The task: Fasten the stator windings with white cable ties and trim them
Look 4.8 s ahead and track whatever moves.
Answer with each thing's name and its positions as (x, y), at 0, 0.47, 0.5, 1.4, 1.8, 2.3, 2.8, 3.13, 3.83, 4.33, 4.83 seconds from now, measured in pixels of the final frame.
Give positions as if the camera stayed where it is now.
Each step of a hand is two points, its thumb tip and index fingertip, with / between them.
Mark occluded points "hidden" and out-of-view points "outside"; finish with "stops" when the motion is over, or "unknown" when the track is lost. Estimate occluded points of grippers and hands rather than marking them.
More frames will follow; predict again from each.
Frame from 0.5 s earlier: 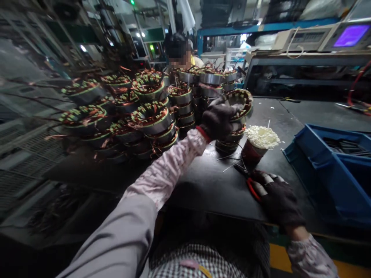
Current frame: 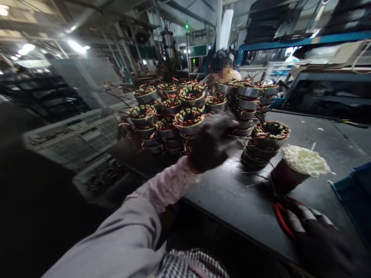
copper-wound stator: (189, 120) (202, 137) (208, 148) (243, 190) (243, 193) (240, 191) (241, 189) (241, 189) (241, 190) (241, 188) (240, 184)
red-handled scissors: (282, 212) (280, 213) (280, 213) (293, 212) stops
white cable tie: hidden hidden hidden hidden hidden hidden (250, 227) (250, 226) (246, 207) (246, 202) (248, 198)
left hand: (240, 133)/(233, 118) (210, 160)/(200, 148) (214, 170)/(204, 155) (230, 189)/(237, 196) (242, 210)/(240, 206) (243, 207)/(245, 203) (240, 198)/(243, 190) (239, 198)/(242, 189) (242, 202)/(244, 200) (242, 203)/(245, 201) (246, 204)/(247, 200)
right hand: (285, 211)/(279, 201) (285, 207)/(280, 202) (285, 207)/(280, 202) (276, 195)/(273, 199) (312, 174)/(319, 179) unknown

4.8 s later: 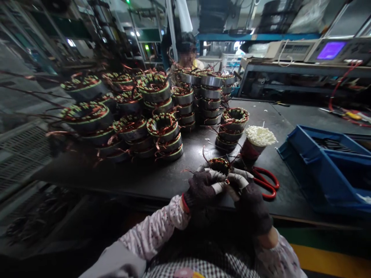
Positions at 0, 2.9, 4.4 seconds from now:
white cable tie: hidden (234, 197) (225, 176)
left hand: (227, 185)/(227, 182) (219, 181)/(222, 173) (226, 181)/(226, 181)
right hand: (229, 182)/(224, 177) (244, 233)/(240, 223) (227, 185)/(220, 180)

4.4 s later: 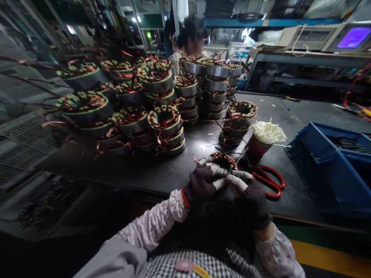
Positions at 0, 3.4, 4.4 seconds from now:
white cable tie: (228, 174) (233, 144) (233, 142)
left hand: (229, 178)/(230, 179) (219, 172)/(224, 166) (223, 178)/(226, 175)
right hand: (230, 183)/(223, 178) (228, 192)/(226, 186) (226, 181)/(225, 178)

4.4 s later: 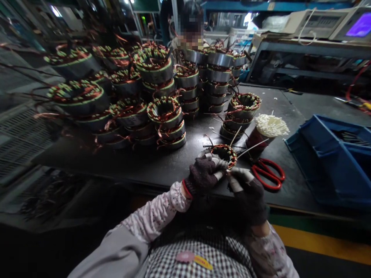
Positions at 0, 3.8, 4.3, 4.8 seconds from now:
copper-wound stator: (223, 158) (219, 164) (260, 74) (251, 93)
copper-wound stator: (165, 113) (165, 113) (165, 113) (185, 134)
red-handled scissors: (264, 171) (253, 170) stops
left hand: (224, 172)/(228, 169) (226, 180)/(222, 172) (261, 94)/(255, 84) unknown
right hand: (228, 174)/(227, 172) (254, 167)/(252, 162) (254, 168)/(253, 164) (256, 170)/(253, 165)

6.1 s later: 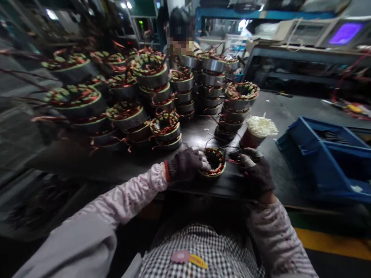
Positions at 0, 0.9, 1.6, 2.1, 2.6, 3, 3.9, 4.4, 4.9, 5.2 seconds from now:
white cable tie: hidden (227, 189) (221, 175) (221, 170) (222, 167) (223, 162) (238, 153) (234, 150) (230, 148) (235, 151)
left hand: (202, 166)/(212, 173) (215, 172)/(217, 164) (218, 172)/(219, 172) (218, 172)/(220, 171) (218, 173)/(220, 172) (218, 173)/(219, 165) (221, 178)/(226, 173) (214, 171)/(221, 168) (212, 167)/(214, 164) (217, 173)/(217, 173)
right hand: (245, 154)/(247, 152) (242, 211)/(235, 205) (224, 179)/(223, 177) (221, 174)/(220, 173) (222, 172)/(217, 169) (226, 173)/(226, 174) (270, 131)/(268, 135) unknown

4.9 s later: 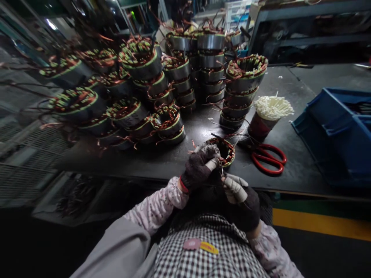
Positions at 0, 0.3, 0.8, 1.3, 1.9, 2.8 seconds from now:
white cable tie: (235, 135) (241, 138) (240, 139) (244, 135) (236, 135) (228, 122)
white cable tie: (223, 171) (222, 166) (221, 160) (225, 147) (230, 139) (236, 127)
left hand: (217, 157)/(218, 154) (221, 163)/(222, 163) (222, 164)/(224, 164) (223, 169)/(222, 168) (224, 163)/(228, 154) (220, 156)/(226, 149)
right hand: (222, 184)/(216, 178) (225, 170)/(223, 166) (224, 166)/(216, 166) (218, 154)/(217, 158) (276, 118)/(279, 117) unknown

